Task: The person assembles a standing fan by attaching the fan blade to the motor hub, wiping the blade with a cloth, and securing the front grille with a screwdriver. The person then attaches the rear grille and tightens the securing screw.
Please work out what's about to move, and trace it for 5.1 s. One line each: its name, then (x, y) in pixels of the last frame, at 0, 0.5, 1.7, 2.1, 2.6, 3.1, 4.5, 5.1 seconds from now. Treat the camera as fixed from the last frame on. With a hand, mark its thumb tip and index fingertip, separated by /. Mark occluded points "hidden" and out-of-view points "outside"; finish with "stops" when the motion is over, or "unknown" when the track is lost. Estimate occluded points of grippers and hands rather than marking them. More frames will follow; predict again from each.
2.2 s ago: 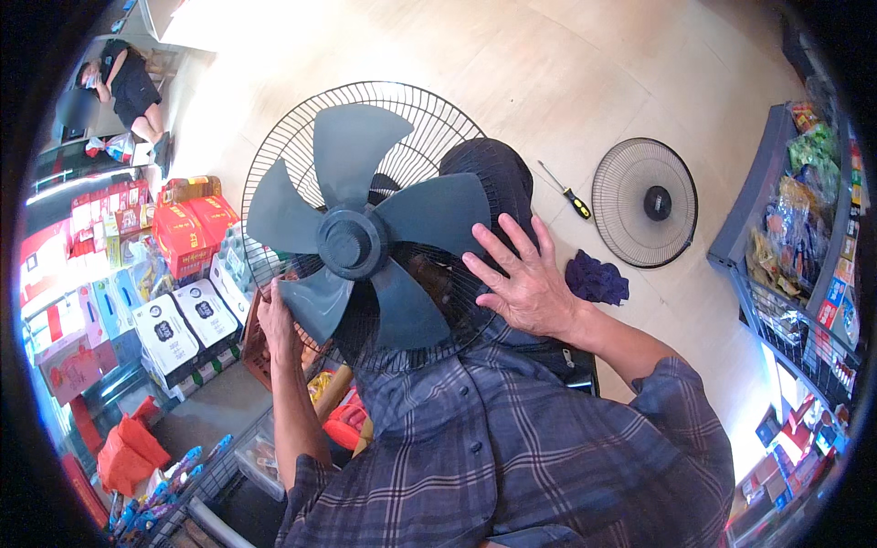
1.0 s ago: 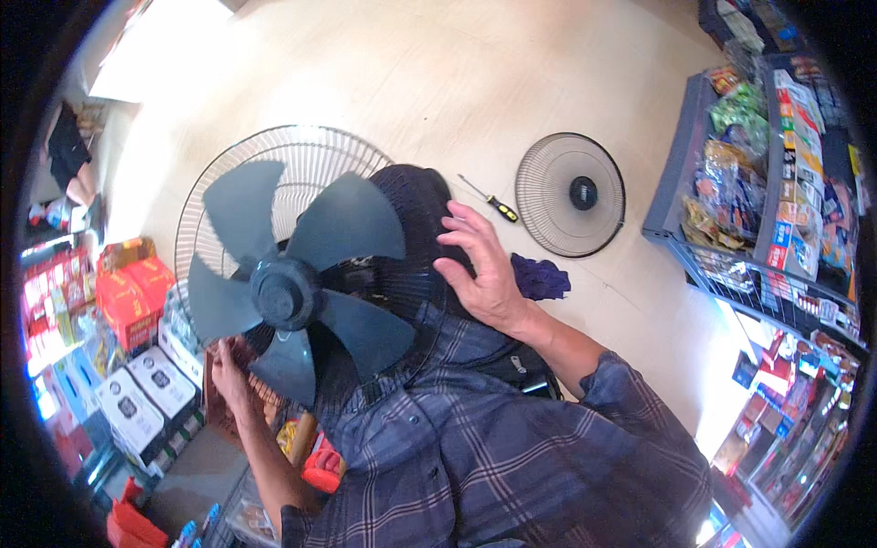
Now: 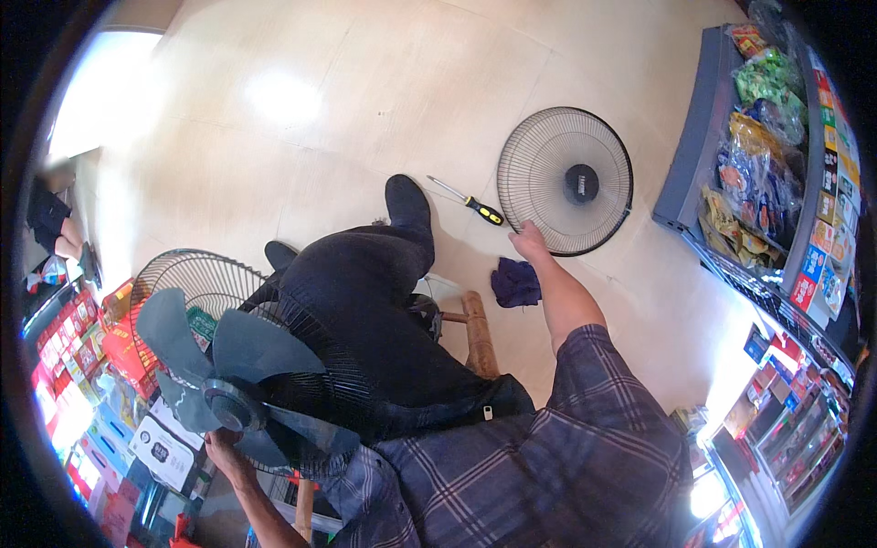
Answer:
electric fan with gray blades and rear cage: (241, 384) (229, 386) (223, 396) (224, 394) (254, 364) (198, 530) (234, 387) (237, 386)
round wire front grille with logo cap: (567, 181) (567, 181) (513, 184) (509, 170) stops
black plastic grille retaining ring: (565, 181) (565, 181) (512, 182) (510, 168) (503, 106) (109, 419) (179, 398) (179, 402)
left hand: (218, 425)/(225, 429) (218, 426)/(219, 430) (213, 430)/(213, 428) (209, 427)/(214, 425) (197, 438)/(202, 431) (176, 532)/(121, 449) (166, 402)/(177, 402) (168, 404)/(174, 403)
right hand: (511, 235)/(522, 225) (521, 244)/(539, 217) (551, 229)/(548, 238) (557, 230)/(551, 234) (598, 191)/(595, 182) (253, 466)/(218, 472) (568, 165)/(592, 179) (570, 172)/(576, 180)

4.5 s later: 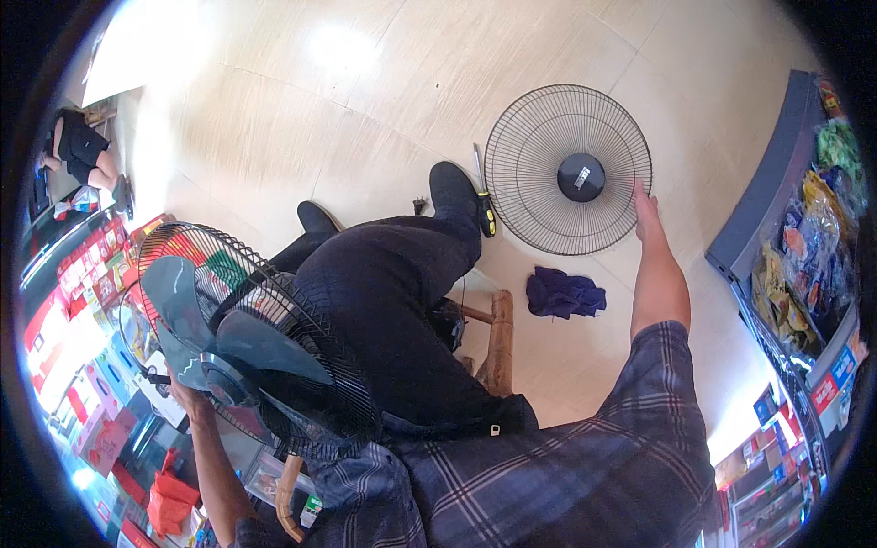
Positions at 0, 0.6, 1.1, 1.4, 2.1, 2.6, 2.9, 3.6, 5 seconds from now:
electric fan with gray blades and rear cage: (244, 349) (246, 348) (250, 347) (248, 356) (244, 348) (261, 327) (255, 348) (249, 368) (249, 368)
round wire front grille with logo cap: (570, 171) (568, 165) (567, 157) (566, 157) (559, 167) (584, 179) (645, 161) hidden (243, 318)
black plastic grille retaining ring: (185, 359) (185, 361) (188, 361) (189, 361) (181, 356) (185, 320) (193, 344) (177, 387) (215, 405)
left hand: (174, 357)/(185, 356) (176, 358)/(183, 356) (176, 359)/(183, 352) (173, 362)/(182, 356) (174, 352)/(180, 349) (176, 341)/(192, 334) (182, 351)/(198, 339) (141, 367)/(153, 337) (174, 390)/(195, 379)
right hand: (631, 176)/(652, 195) (632, 185)/(636, 192) (613, 178)/(647, 190) (622, 153)/(649, 162) (626, 154)/(643, 164) (663, 199)/(668, 211) (730, 264)/(730, 272) unknown

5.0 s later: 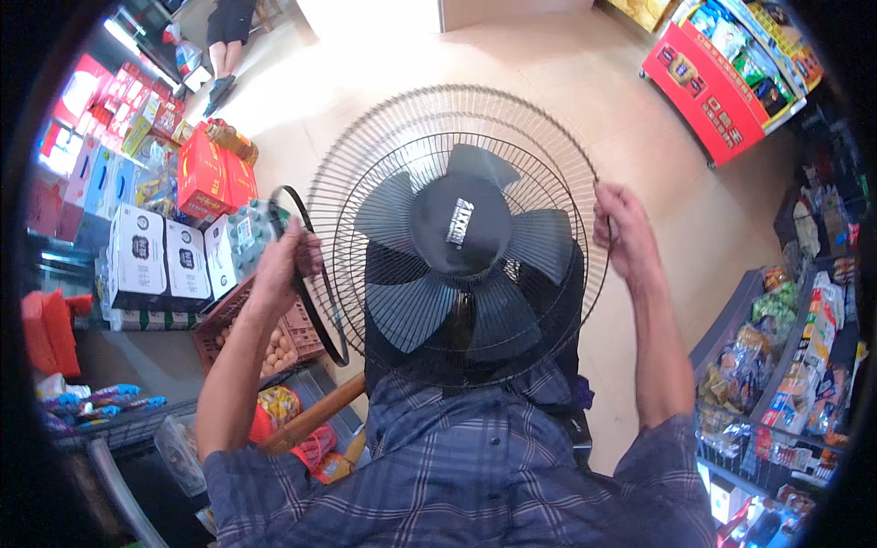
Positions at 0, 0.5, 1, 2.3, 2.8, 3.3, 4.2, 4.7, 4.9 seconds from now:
electric fan with gray blades and rear cage: (463, 258) (463, 258) (463, 258) (466, 259) (464, 262) (464, 230) (470, 235) (492, 255) (495, 251)
round wire front grille with logo cap: (459, 230) (437, 258) (440, 251) (455, 253) (459, 254) (457, 209) (467, 218) (490, 244) (494, 243)
black plastic grille retaining ring: (308, 274) (291, 235) (279, 251) (316, 293) (317, 290) (294, 242) (305, 235) (324, 222) (330, 242)
left hand: (294, 214)/(318, 234) (247, 208)/(260, 219) (259, 215)/(280, 222) (319, 261)/(333, 282) (320, 260)/(342, 268) (305, 168)/(319, 185) (317, 165)/(333, 182) (349, 176)/(360, 192) (350, 184)/(360, 199)
right hand: (602, 187)/(596, 189) (611, 196)/(572, 185) (569, 255)/(578, 224) (500, 146)/(517, 126) (557, 237)/(568, 221) (562, 226)/(566, 220) (567, 254)/(578, 243) (581, 296)/(594, 280) (590, 285)/(606, 271)

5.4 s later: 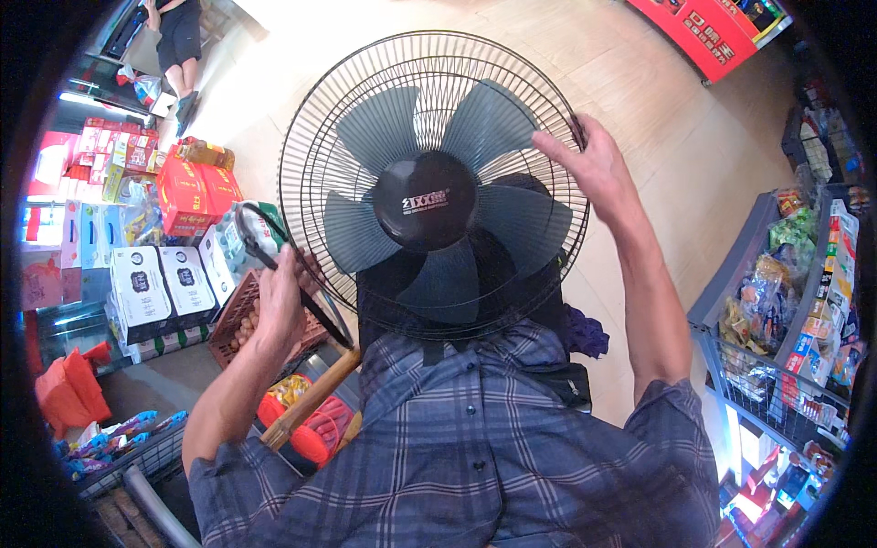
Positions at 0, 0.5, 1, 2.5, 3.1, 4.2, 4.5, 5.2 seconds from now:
electric fan with gray blades and rear cage: (438, 212) (440, 205) (445, 206) (451, 206) (461, 214) (454, 208) (452, 204) (433, 202)
round wire front grille with logo cap: (432, 189) (437, 194) (442, 198) (450, 201) (458, 207) (459, 204) (456, 201) (433, 197)
black plastic grille retaining ring: (290, 274) (307, 266) (301, 267) (316, 256) (314, 258) (213, 207) (180, 168) hidden
left hand: (286, 245)/(305, 251) (322, 282)/(334, 287) (336, 289)/(344, 294) (345, 300)/(351, 296) (339, 291)/(347, 293) (267, 223)/(283, 230) (241, 154)/(261, 156) (340, 76)/(269, 6)
right hand: (537, 139)/(570, 127) (499, 105)/(524, 100) (496, 110)/(525, 89) (489, 108)/(518, 79) (514, 127)/(546, 97) (519, 119)/(541, 89) (529, 113)/(551, 85) outside

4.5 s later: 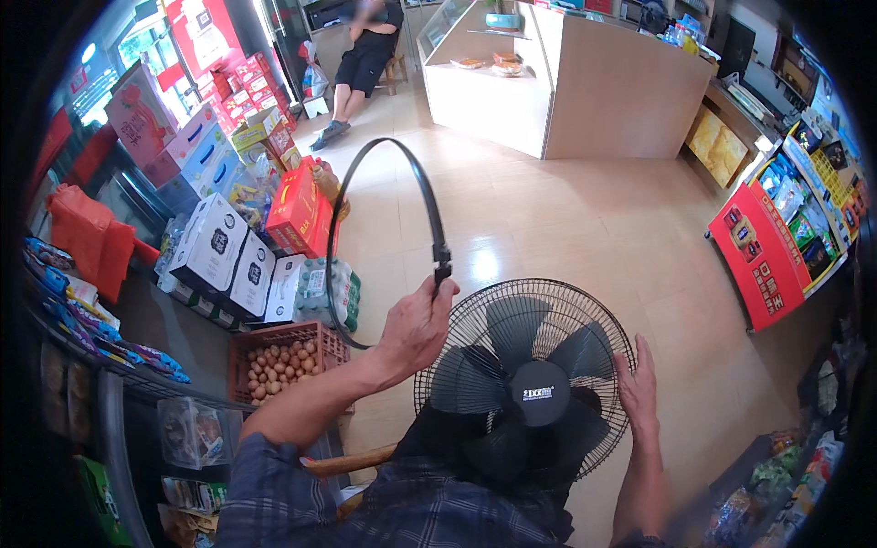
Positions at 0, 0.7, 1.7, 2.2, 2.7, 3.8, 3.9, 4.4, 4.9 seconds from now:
black plastic grille retaining ring: (388, 247) (647, 143) (529, 355) (537, 368) (526, 378) (521, 376) (520, 378) (521, 380) (527, 380)
left hand: (451, 288)/(452, 292) (564, 311)/(572, 250) (482, 231)/(472, 164) (408, 314)/(411, 321) (433, 350)/(430, 355) (422, 342)/(427, 344) (421, 341)/(427, 345) (418, 345)/(424, 345) (420, 349)/(421, 337)
right hand: (619, 355)/(640, 338) (709, 299)/(701, 277) (709, 290)/(684, 275) (661, 327)/(655, 336) (636, 338)/(634, 346) (643, 349)/(636, 348) (641, 348)/(633, 350) (636, 348)/(631, 348) (634, 341)/(631, 334)

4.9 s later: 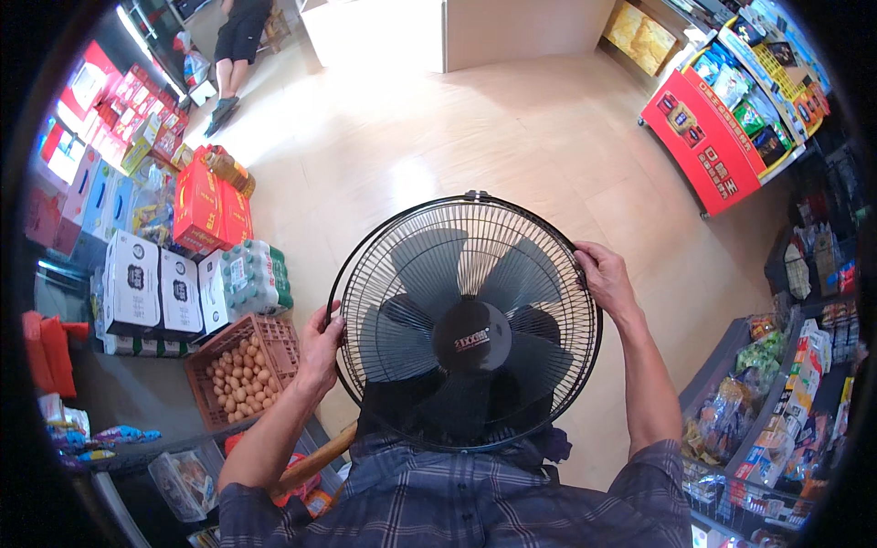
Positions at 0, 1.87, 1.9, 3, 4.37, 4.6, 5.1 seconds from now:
left hand: (342, 318)/(341, 302) (371, 218)/(379, 224) (384, 212)/(390, 218) (428, 199)/(421, 209) (419, 195)/(411, 212) stops
right hand: (579, 252)/(575, 245) (567, 241)/(560, 242) (566, 240)/(559, 241) (558, 235)/(553, 241) (557, 238)/(548, 234) (562, 243)/(553, 236) (572, 269)/(569, 279)

